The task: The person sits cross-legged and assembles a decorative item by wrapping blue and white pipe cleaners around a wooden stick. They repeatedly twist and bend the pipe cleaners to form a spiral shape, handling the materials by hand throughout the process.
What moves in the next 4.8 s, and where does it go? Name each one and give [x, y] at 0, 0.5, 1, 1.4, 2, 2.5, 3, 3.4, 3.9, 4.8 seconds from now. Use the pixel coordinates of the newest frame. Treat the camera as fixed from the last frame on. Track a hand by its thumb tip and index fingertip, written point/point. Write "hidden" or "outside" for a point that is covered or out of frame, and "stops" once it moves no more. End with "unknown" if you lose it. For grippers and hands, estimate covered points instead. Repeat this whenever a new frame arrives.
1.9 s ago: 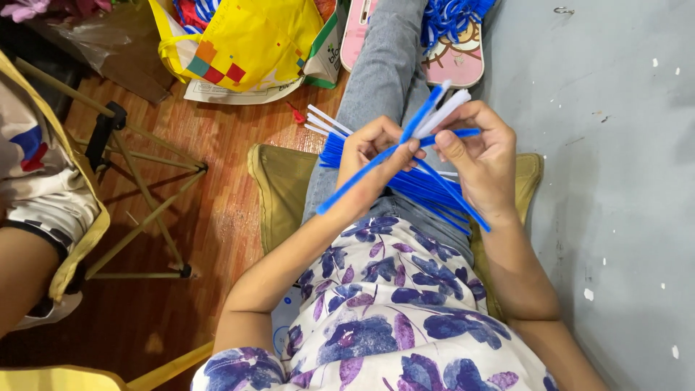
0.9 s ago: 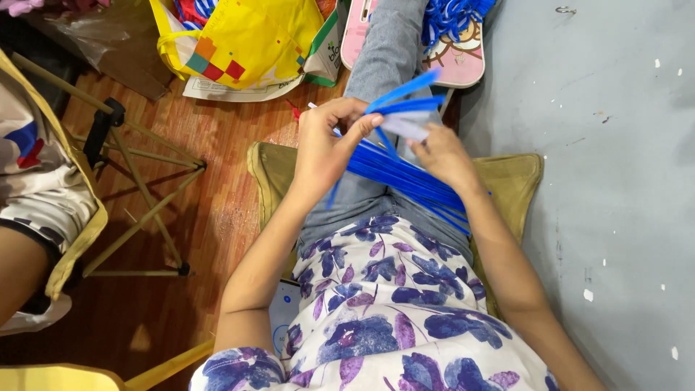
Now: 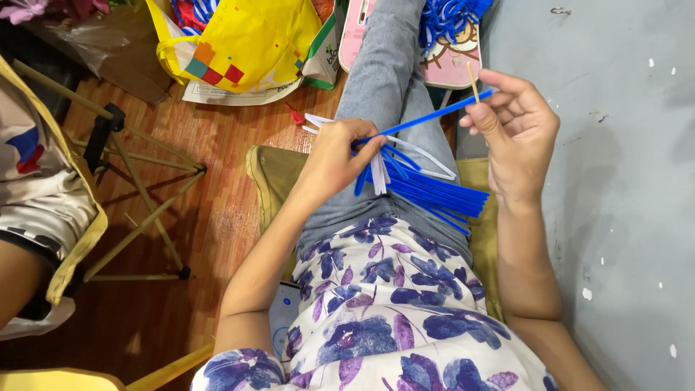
blue and white pipe cleaner bundle: [376, 150] [376, 149] [341, 109] [368, 128] [370, 129] [353, 119] [345, 130] [349, 138] [357, 137] [371, 123]
thin wooden stick: [476, 89] [484, 93] [452, 77] [424, 63] [400, 44] [388, 49] [356, 181] [376, 168] [402, 152] [400, 130]
left hand: [384, 137]/[368, 153] [387, 140]/[376, 148] [367, 106]/[366, 114] [362, 127]/[365, 136] [357, 128]/[359, 145] [343, 109]/[341, 129] [340, 107]/[336, 123] [356, 117]/[344, 131] [356, 114]/[352, 127] [360, 113]/[354, 128]
right hand: [470, 100]/[483, 74] [486, 95]/[478, 76] [414, 133]/[407, 132] [448, 71]/[445, 86] [415, 59]/[409, 54] [404, 58]/[397, 55] [366, 172]/[368, 181] [386, 139]/[389, 146] [386, 148]/[384, 155] [399, 125]/[392, 130]

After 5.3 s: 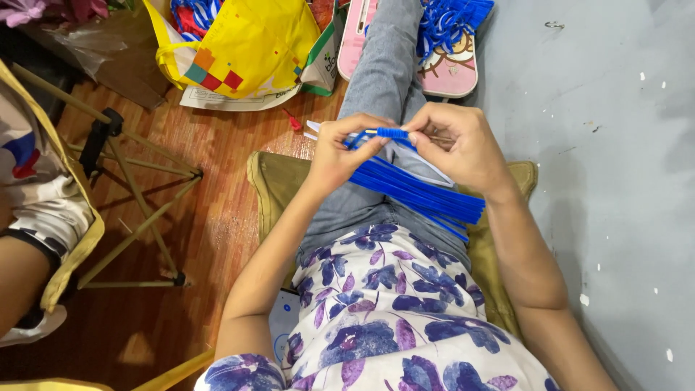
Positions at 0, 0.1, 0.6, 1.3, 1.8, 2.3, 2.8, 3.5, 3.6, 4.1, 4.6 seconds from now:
blue and white pipe cleaner bundle: [367, 136] [366, 127] [381, 120] [346, 91] [374, 127] [345, 109] [352, 114] [329, 99] [334, 116] [344, 107] [359, 110]
thin wooden stick: [408, 135] [412, 134] [428, 128] [458, 92] [455, 64] [466, 60] [447, 49] [413, 67] hidden hidden hidden
left hand: [392, 138]/[395, 132] [384, 134]/[389, 125] [364, 123]/[377, 121] [342, 98]/[332, 104] [359, 121]/[371, 119] [356, 121]/[344, 121] [360, 114]/[356, 116] [342, 110]/[337, 104] [357, 114]/[352, 110] [351, 118]/[345, 111] [370, 116]/[363, 111]
right hand: [409, 134]/[405, 130] [410, 132]/[405, 134] [444, 125]/[443, 136] [455, 98]/[457, 80] [460, 77]/[459, 80] [471, 72]/[476, 71] [458, 58]/[454, 52] [419, 79]/[422, 72] [401, 109]/[392, 107] [390, 141]/[394, 146] [395, 112]/[394, 121]

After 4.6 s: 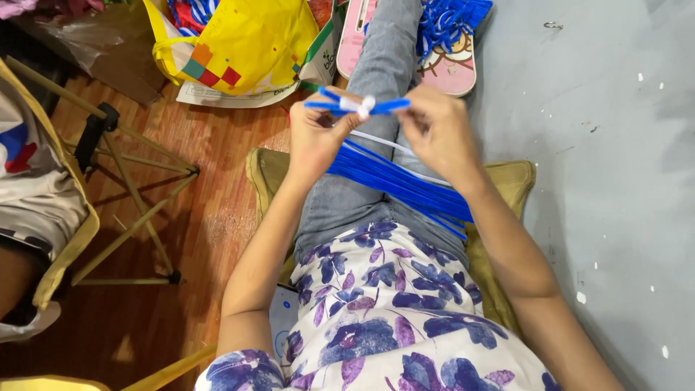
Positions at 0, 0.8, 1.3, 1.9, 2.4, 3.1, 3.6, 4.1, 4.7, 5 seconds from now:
blue and white pipe cleaner bundle: [361, 108] [360, 108] [373, 124] [388, 114] [381, 111] [360, 106] [363, 107] [378, 105] [378, 128] [378, 139]
thin wooden stick: hidden [396, 130] [437, 121] [448, 124] [413, 120] hidden hidden hidden hidden hidden
left hand: [372, 114]/[365, 108] [364, 119]/[359, 113] [372, 137]/[363, 139] [394, 122]/[396, 129] [382, 117]/[381, 127] [362, 113]/[356, 112] [365, 111]/[361, 116] [375, 108]/[365, 124] [385, 135]/[367, 143] [384, 146]/[371, 143]
right hand: [397, 110]/[396, 119] [400, 123]/[393, 134] [411, 117]/[407, 148] [423, 119]/[420, 150] [416, 108]/[419, 135] [394, 125]/[386, 118] [383, 124]/[383, 125] [495, 97]/[497, 101] [427, 109]/[424, 101] [388, 127]/[384, 130]

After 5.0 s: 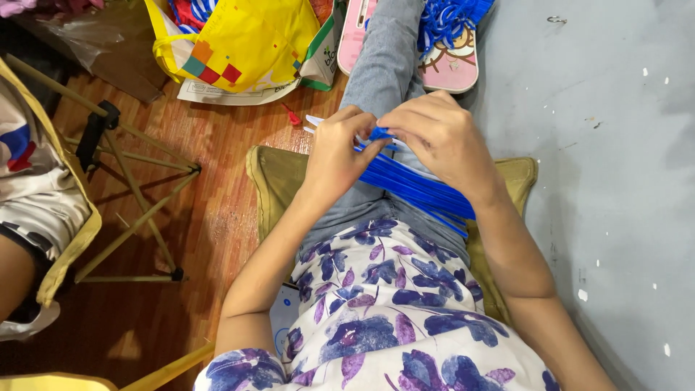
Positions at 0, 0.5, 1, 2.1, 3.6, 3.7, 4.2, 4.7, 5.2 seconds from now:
blue and white pipe cleaner bundle: [378, 136] [378, 142] [387, 149] [406, 169] [393, 122] [393, 123] [404, 134] [405, 134] [420, 131]
left hand: [384, 142]/[371, 139] [375, 154]/[366, 148] [382, 145]/[375, 144] [411, 166]/[398, 168] [396, 125]/[386, 135] [397, 125]/[387, 135] [403, 154]/[399, 152] [400, 153]/[395, 168] [405, 149]/[400, 165]
right hand: [387, 123]/[383, 126] [388, 129]/[378, 135] [401, 133]/[397, 136] [555, 147]/[557, 171] [401, 126]/[384, 96] [398, 118]/[356, 79] [423, 118]/[376, 73] [428, 119]/[377, 93] [425, 115]/[377, 125]

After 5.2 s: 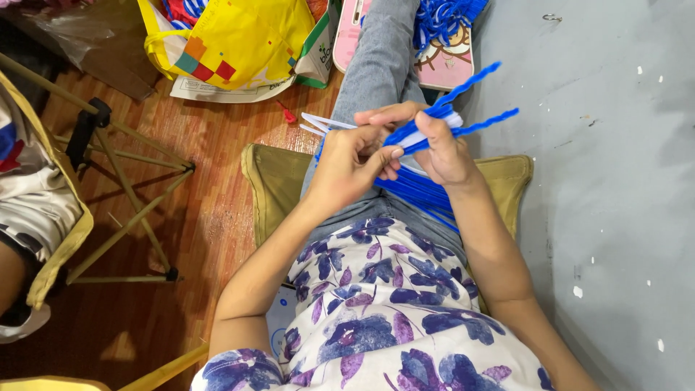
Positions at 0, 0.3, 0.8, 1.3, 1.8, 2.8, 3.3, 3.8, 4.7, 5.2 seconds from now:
blue and white pipe cleaner bundle: [418, 130] [421, 132] [425, 133] [425, 138] [418, 136] [427, 133] [415, 139] [397, 146] [393, 142] [391, 136]
left hand: [403, 148]/[397, 165] [399, 141]/[403, 149] [408, 147]/[399, 135] [399, 148]/[395, 145] [392, 129]/[392, 143] [397, 148]/[399, 150] [399, 130]/[412, 124] [394, 135]/[389, 130] [384, 129]/[384, 128] [398, 139]/[389, 133]
right hand: [423, 114]/[374, 124] [447, 106]/[395, 105] [444, 107]/[383, 91] [439, 118]/[381, 94] [430, 128]/[389, 69] [433, 114]/[383, 90] [436, 126]/[389, 91] [425, 134]/[421, 126] [409, 143]/[408, 122] [412, 135]/[415, 117]

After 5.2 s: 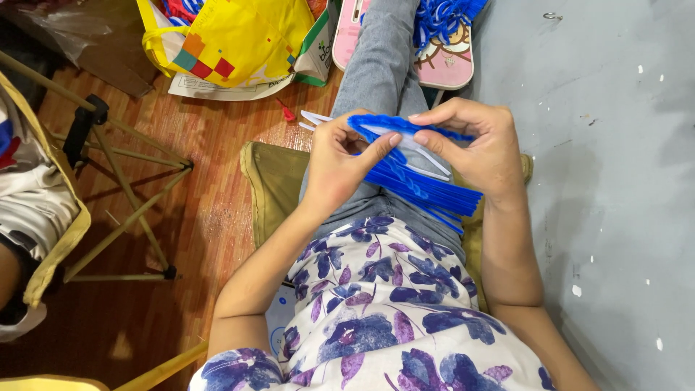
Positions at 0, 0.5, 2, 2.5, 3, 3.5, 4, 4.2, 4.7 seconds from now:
blue and white pipe cleaner bundle: [391, 135] [383, 122] [374, 118] [358, 116] [365, 118] [371, 119] [384, 130] stops
left hand: [399, 137]/[390, 131] [381, 127]/[370, 131] [385, 117]/[374, 123] [365, 110]/[366, 120] [374, 116]/[370, 128] [380, 118]/[370, 125] [395, 128]/[378, 143] [398, 129]/[384, 142] [390, 126]/[381, 135]
right hand: [412, 133]/[415, 115] [406, 145]/[406, 102] [399, 139]/[403, 123] [398, 117]/[401, 118] [395, 117]/[397, 125] [420, 107]/[424, 93] [398, 119]/[396, 112] stops

